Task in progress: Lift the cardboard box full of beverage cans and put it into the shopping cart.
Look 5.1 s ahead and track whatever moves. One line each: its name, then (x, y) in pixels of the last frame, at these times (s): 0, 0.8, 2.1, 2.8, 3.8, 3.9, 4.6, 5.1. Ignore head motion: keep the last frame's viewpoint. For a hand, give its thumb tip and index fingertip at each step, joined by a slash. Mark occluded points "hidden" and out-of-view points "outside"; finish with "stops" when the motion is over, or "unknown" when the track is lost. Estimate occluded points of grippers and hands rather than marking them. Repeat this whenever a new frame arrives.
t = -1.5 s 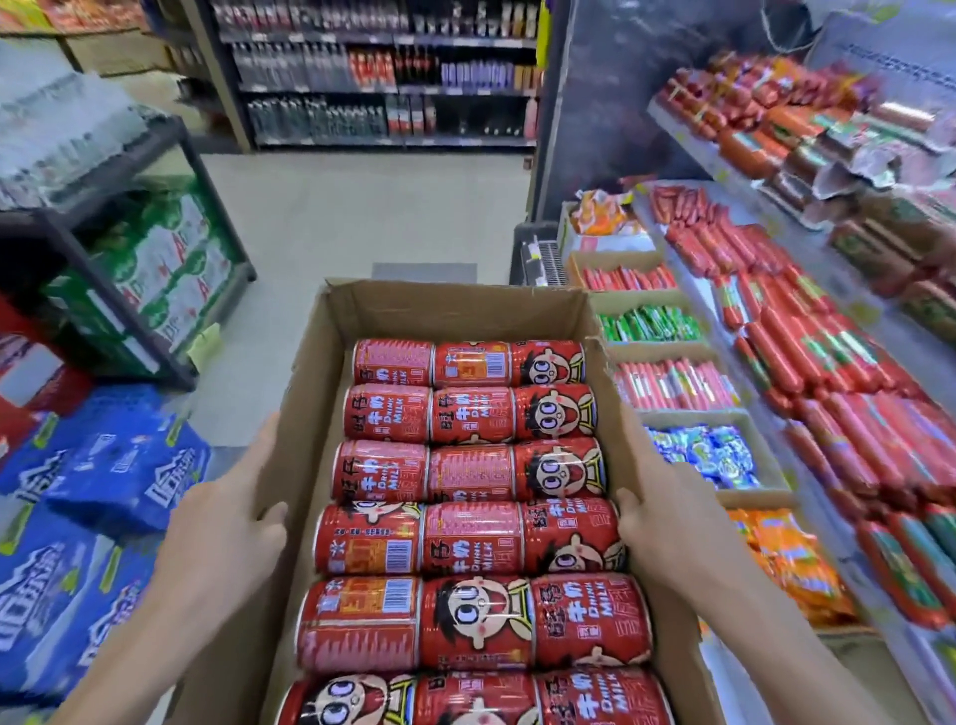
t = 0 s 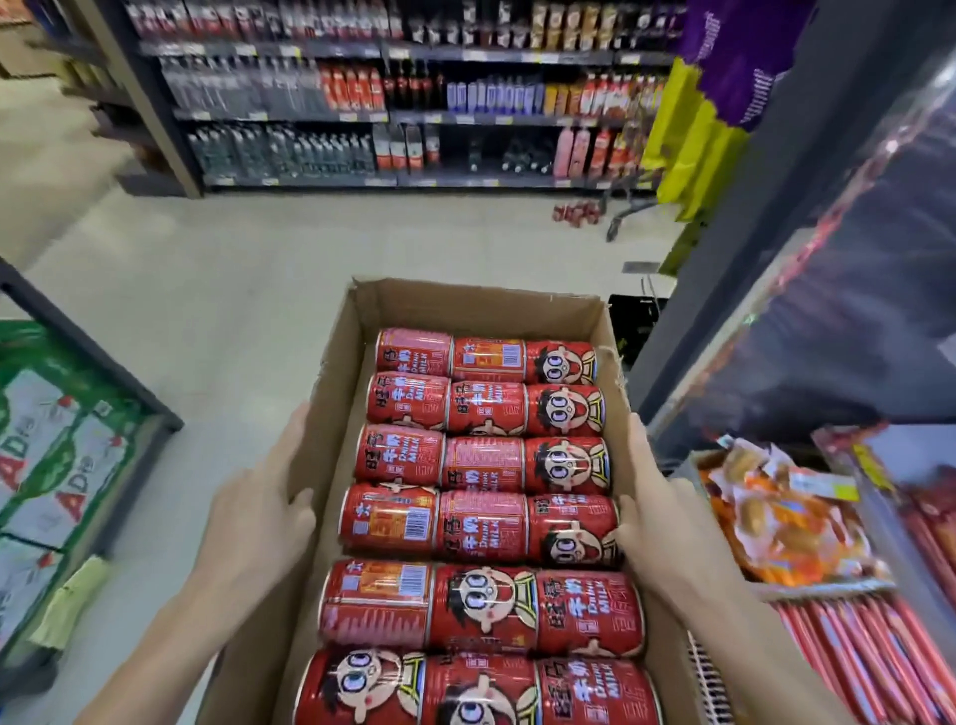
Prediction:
open cardboard box: (468, 520) (459, 177) (575, 45) (632, 22) (701, 34) (703, 35) (713, 74) (702, 103)
left hand: (313, 493)/(304, 394) (380, 176)/(381, 131) (531, 44)/(542, 13) (599, 16)/outside (676, 24)/(692, 7) (678, 23)/(696, 9) (699, 66)/(721, 56) (690, 97)/(708, 93)
right hand: (612, 493)/(639, 395) (534, 171)/(545, 121) (622, 51)/(640, 16) (670, 25)/outside (735, 40)/(758, 19) (731, 45)/(757, 25) (730, 91)/(755, 84) (713, 119)/(735, 119)

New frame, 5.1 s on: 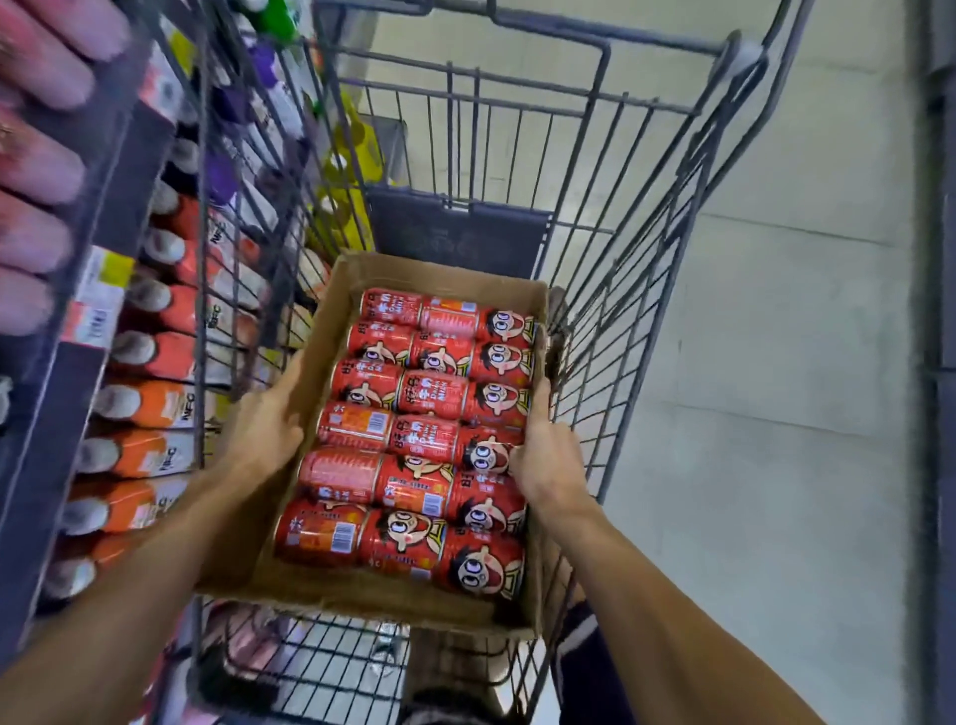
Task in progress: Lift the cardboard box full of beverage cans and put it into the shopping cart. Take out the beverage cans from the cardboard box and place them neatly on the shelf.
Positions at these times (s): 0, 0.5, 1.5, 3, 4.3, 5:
open cardboard box: (408, 438) (411, 460) (429, 460) (436, 463) stops
left hand: (296, 417)/(303, 342) (319, 447)/(313, 383) (348, 487)/(326, 417) outside (434, 661)/(440, 661) (377, 559)/(376, 563)
right hand: (519, 441)/(550, 370) (505, 467)/(535, 406) (498, 484)/(548, 430) (521, 613)/(520, 577) (462, 595)/(463, 568) (400, 517)/(401, 515)

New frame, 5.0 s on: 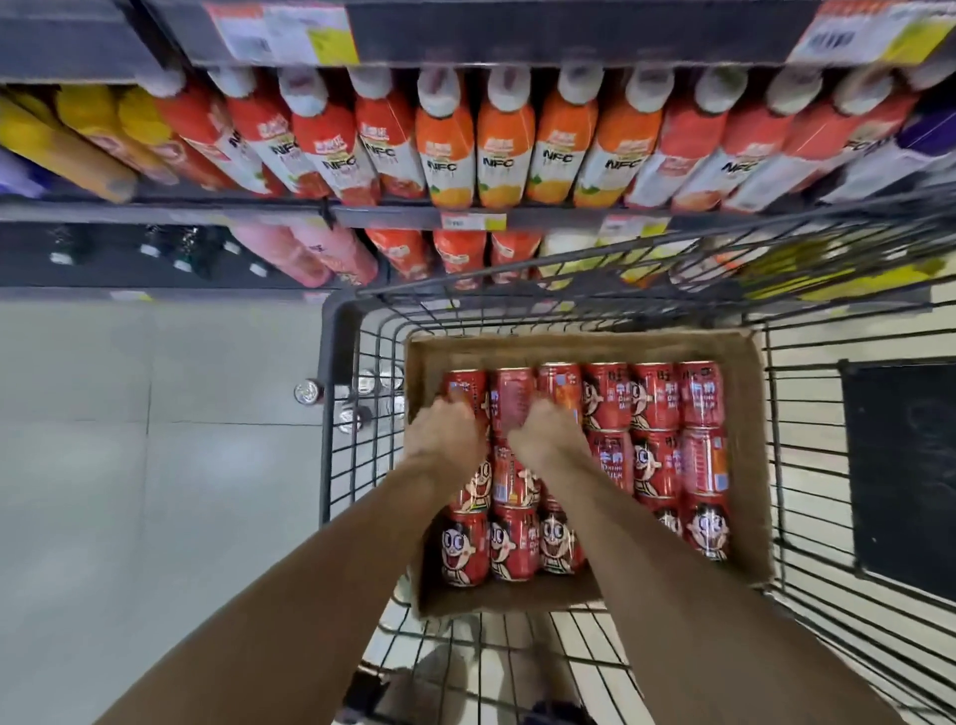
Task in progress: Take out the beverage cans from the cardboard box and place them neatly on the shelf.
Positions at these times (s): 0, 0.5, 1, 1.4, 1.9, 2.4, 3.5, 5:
red milk drink can: (465, 392) (457, 392) (454, 403) (328, 472) outside hidden hidden hidden
red milk drink can: (512, 398) (501, 391) (509, 399) (440, 455) outside hidden hidden hidden
left hand: (471, 419)/(461, 415) (480, 401)/(424, 365) (478, 412)/(438, 391) (372, 507)/(314, 434) outside unknown
right hand: (516, 433)/(522, 437) (483, 398)/(508, 398) (479, 406)/(519, 386) (396, 489)/(475, 393) outside unknown

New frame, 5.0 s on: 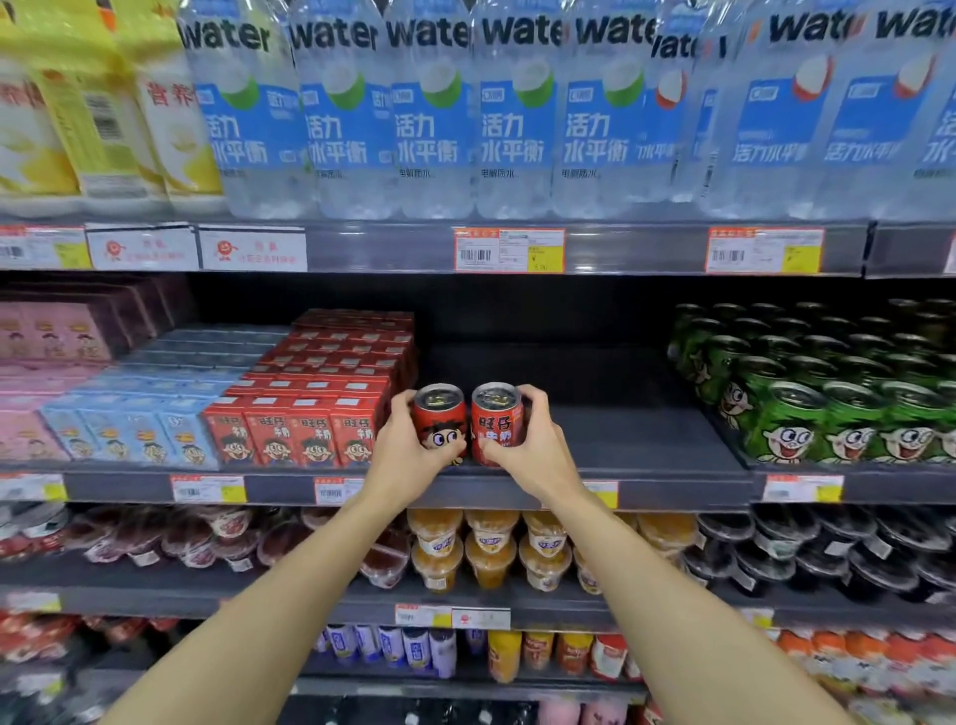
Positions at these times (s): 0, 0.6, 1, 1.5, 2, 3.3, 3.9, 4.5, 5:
red milk drink can: (441, 423) (440, 422) (441, 382) (447, 343) stops
red milk drink can: (497, 422) (495, 423) (497, 422) (496, 421) (497, 421) (497, 420) (497, 420) (493, 374) (492, 345)
left hand: (463, 441)/(422, 392) (460, 436)/(416, 400) (460, 397)/(420, 368) (462, 357)/(430, 339) (464, 349)/(431, 326) (465, 429)/(443, 416) (454, 431)/(443, 430) (456, 435)/(445, 417) (455, 433)/(447, 417)
right hand: (480, 443)/(514, 390) (476, 436)/(509, 389) (477, 439)/(509, 388) (478, 440)/(511, 387) (477, 441)/(510, 387) (475, 435)/(510, 387) (475, 432)/(518, 390) (475, 383)/(510, 352) (474, 348)/(505, 325)

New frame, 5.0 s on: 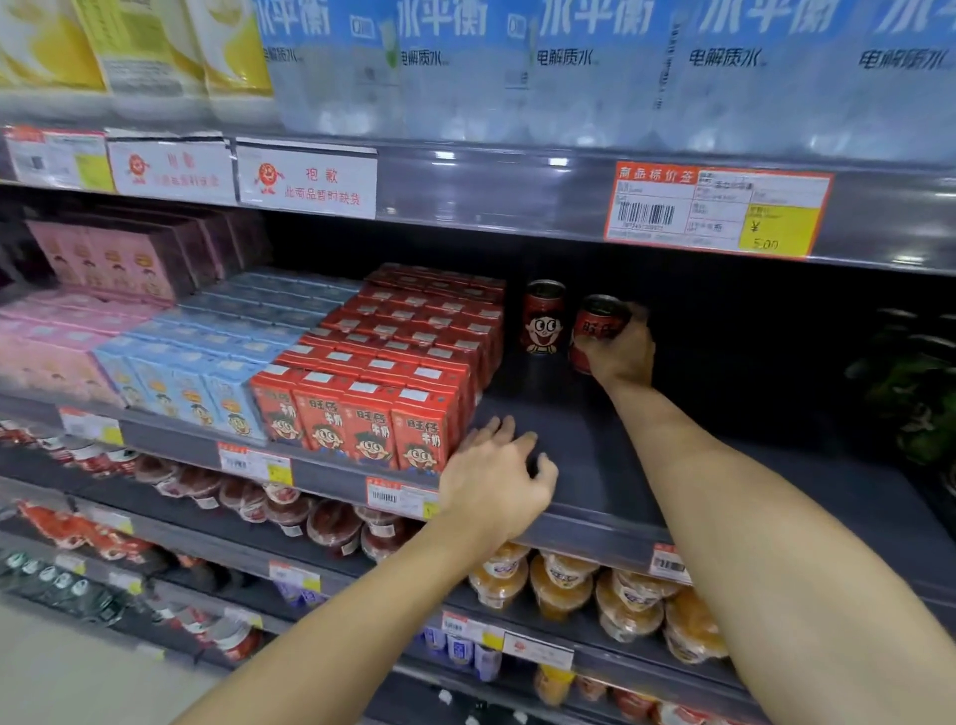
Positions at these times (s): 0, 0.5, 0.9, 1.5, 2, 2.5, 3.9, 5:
left hand: (543, 449)/(533, 421) (542, 447)/(533, 419) (539, 447)/(531, 422) (536, 457)/(524, 438) (517, 589)/(509, 520) outside unknown
right hand: (576, 334)/(619, 309) (573, 327)/(619, 301) (566, 399)/(590, 389) (577, 469)/(603, 449) (555, 585)/(580, 523) outside unknown

